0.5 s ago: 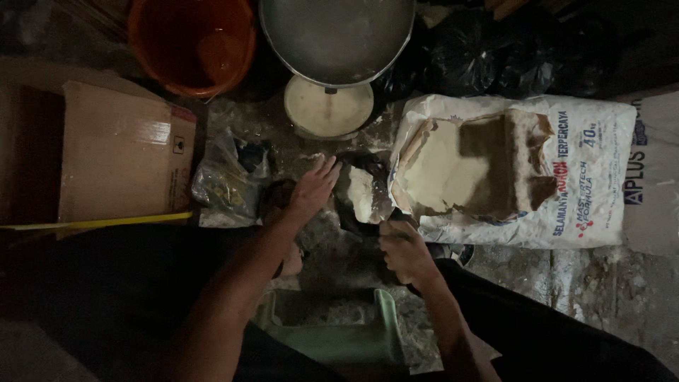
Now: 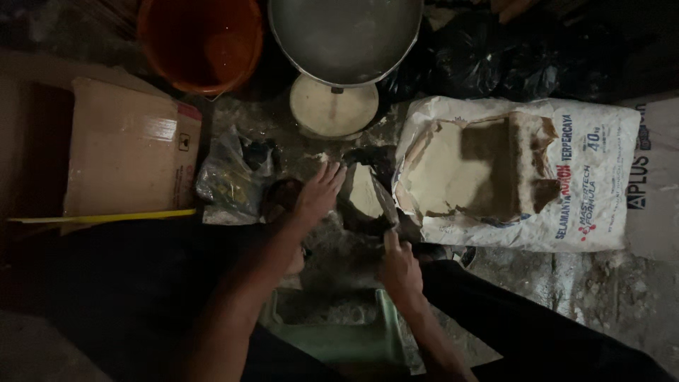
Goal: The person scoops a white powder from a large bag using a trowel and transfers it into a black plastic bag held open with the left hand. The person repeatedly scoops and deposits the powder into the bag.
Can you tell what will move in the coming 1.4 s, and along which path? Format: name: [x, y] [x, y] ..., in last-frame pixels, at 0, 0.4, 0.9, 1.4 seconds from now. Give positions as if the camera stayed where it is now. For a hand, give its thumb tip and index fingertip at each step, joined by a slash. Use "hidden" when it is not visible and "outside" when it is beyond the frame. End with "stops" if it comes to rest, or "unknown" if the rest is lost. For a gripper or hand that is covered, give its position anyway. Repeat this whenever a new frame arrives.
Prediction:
metal trowel: [385, 205] [372, 210] [380, 212] [373, 204]
left hand: [334, 195]/[342, 178] [339, 204]/[344, 182] [330, 198]/[341, 180] [335, 217]/[341, 200]
right hand: [384, 259]/[389, 229] [371, 253]/[381, 231] [378, 248]/[387, 234] [372, 237]/[377, 223]

